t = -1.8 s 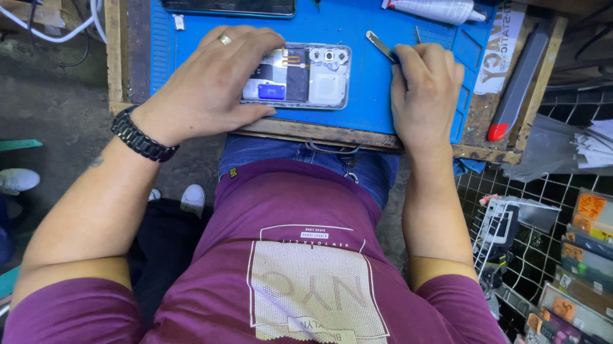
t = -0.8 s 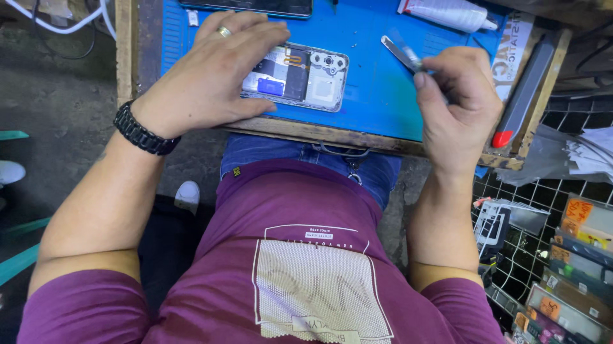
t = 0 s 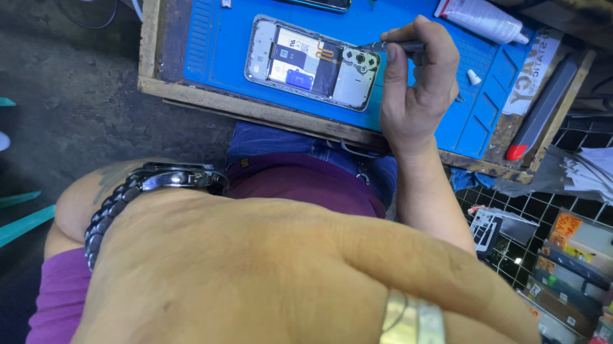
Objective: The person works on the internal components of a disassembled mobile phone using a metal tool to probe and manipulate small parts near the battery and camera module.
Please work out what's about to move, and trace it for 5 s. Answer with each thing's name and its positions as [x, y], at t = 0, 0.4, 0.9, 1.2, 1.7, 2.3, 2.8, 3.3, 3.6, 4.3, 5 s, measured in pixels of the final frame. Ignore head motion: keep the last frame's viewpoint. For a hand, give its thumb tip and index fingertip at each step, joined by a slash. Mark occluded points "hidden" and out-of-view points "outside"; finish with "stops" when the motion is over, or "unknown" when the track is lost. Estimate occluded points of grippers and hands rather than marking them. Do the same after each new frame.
thin metal precision screwdriver: [400, 47] [395, 49] [383, 28] [381, 24] [389, 40] [384, 39] [371, 44] [364, 41] [368, 44] [355, 44] [359, 41]
left hand: [383, 290]/[450, 257] [370, 282]/[437, 258] [347, 254]/[415, 233] [343, 283]/[406, 271] [339, 52]/[341, 28] [372, 51]/[365, 37] [361, 56]/[369, 37] [349, 64]/[349, 51] [351, 53]/[346, 53] [346, 57]/[339, 54] [343, 58]/[338, 50]
right hand: [393, 46]/[423, 20] [389, 46]/[416, 23] [376, 34]/outside [367, 28]/outside [365, 40]/[390, 5] [373, 41]/[394, 9] [357, 53]/[378, 30] [365, 46]/[376, 16] [359, 47]/[373, 22] [363, 39]/[367, 15] [357, 37]/[367, 11]

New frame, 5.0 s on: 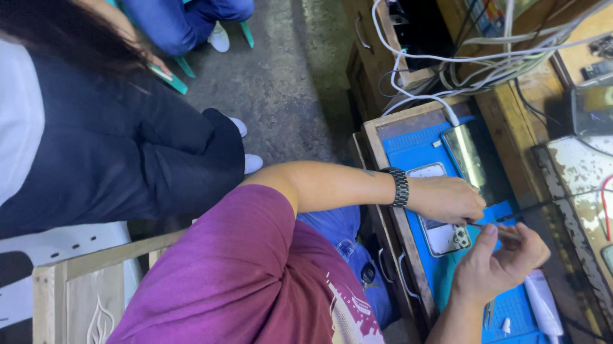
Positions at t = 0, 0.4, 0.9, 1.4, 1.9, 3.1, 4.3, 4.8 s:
thin metal precision screwdriver: [498, 230] [507, 228] [515, 229] [511, 225] [510, 232] [527, 251] [537, 252] [546, 252]
left hand: [463, 225]/[464, 219] [472, 228]/[471, 222] [477, 229]/[478, 221] [477, 227]/[476, 221] [477, 228]/[475, 222] [473, 232]/[467, 223] [475, 219]/[472, 214] [488, 228]/[483, 225]
right hand: [495, 227]/[517, 223] [503, 222]/[520, 217] [512, 225]/[528, 220] [506, 226]/[526, 218] [506, 230]/[528, 222] [524, 252]/[561, 249] [530, 257]/[572, 252] [537, 260]/[581, 251]

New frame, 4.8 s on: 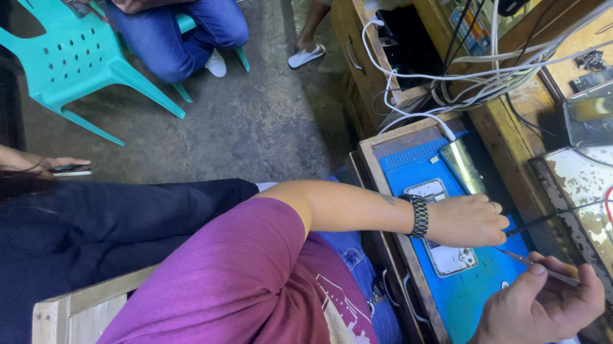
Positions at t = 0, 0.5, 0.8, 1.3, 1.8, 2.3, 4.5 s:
left hand: [487, 240]/[482, 237] [484, 239]/[479, 235] [483, 239]/[482, 234] [482, 237]/[479, 230] [479, 242]/[477, 232] [472, 239]/[473, 230] [461, 261]/[483, 246]
right hand: [534, 276]/[579, 272] [536, 274]/[581, 272] [533, 273]/[577, 268] [530, 271]/[572, 265] [531, 269]/[573, 265] [534, 270]/[576, 265] [533, 231]/[557, 232]

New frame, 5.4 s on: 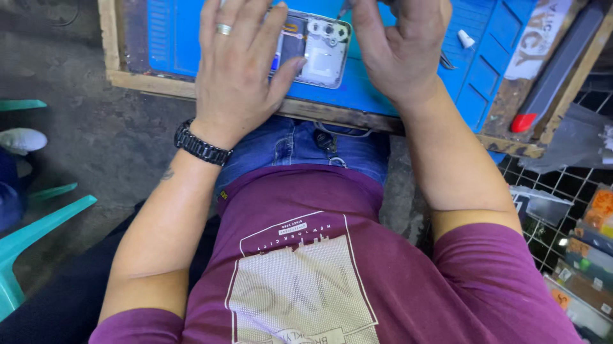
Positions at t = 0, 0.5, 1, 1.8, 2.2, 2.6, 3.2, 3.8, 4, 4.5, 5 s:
thin metal precision screwdriver: hidden [395, 75] [376, 89] [363, 94] [331, 100] [326, 100] [326, 101] [354, 96] [355, 98] [345, 103] [347, 105]
left hand: [290, 69]/[277, 15] [319, 97]/[327, 64] [312, 92]/[321, 71] [320, 100]/[328, 78] [340, 112]/[342, 94] [336, 111]/[336, 96] [339, 111]/[337, 97] [329, 111]/[335, 93] [332, 111]/[337, 98] [338, 111]/[338, 102] [342, 111]/[343, 101]

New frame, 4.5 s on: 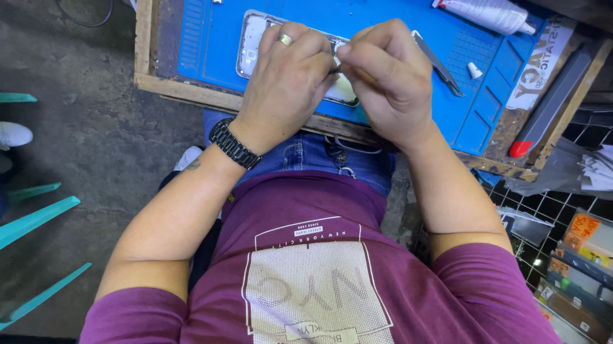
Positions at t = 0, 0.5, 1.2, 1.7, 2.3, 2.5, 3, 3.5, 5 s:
thin metal precision screwdriver: [338, 68] [341, 69] [345, 64] [368, 57] [411, 52] [464, 42] [393, 61] [365, 77] [328, 92]
left hand: [333, 79]/[331, 70] [337, 79]/[336, 67] [336, 77]/[338, 63] [338, 77]/[334, 68] [352, 67]/[348, 62] [348, 46]/[344, 48] [341, 42]/[349, 29] [327, 88]/[333, 73] [336, 95]/[338, 84]
right hand: [341, 65]/[344, 47] [345, 70]/[353, 52] [348, 66]/[353, 37] [361, 63]/[383, 24] [404, 55]/[466, 20] [446, 45]/[513, 27] [372, 70]/[429, 33] [348, 82]/[382, 53] [335, 95]/[339, 76]

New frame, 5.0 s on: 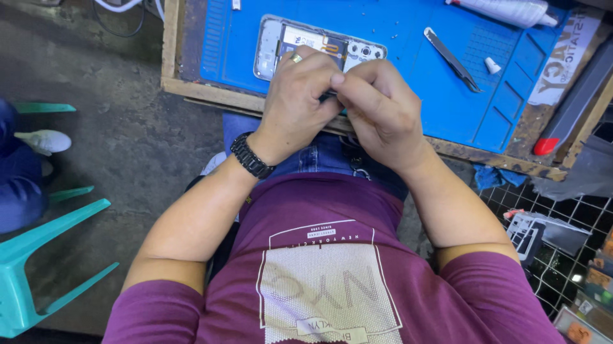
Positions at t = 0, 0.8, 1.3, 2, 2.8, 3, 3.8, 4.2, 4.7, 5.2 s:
thin metal precision screwdriver: [331, 93] [353, 87] [345, 85] [341, 85] [344, 89] [346, 81] [358, 79] [386, 78] [476, 70] [403, 96]
right hand: [340, 96]/[341, 77] [341, 91]/[352, 66] [343, 88]/[351, 63] [341, 86]/[341, 65] [343, 91]/[348, 67] [340, 93]/[343, 72] [352, 91]/[355, 61] [384, 80]/[414, 51] [463, 70]/[515, 55] [391, 99]/[432, 83]

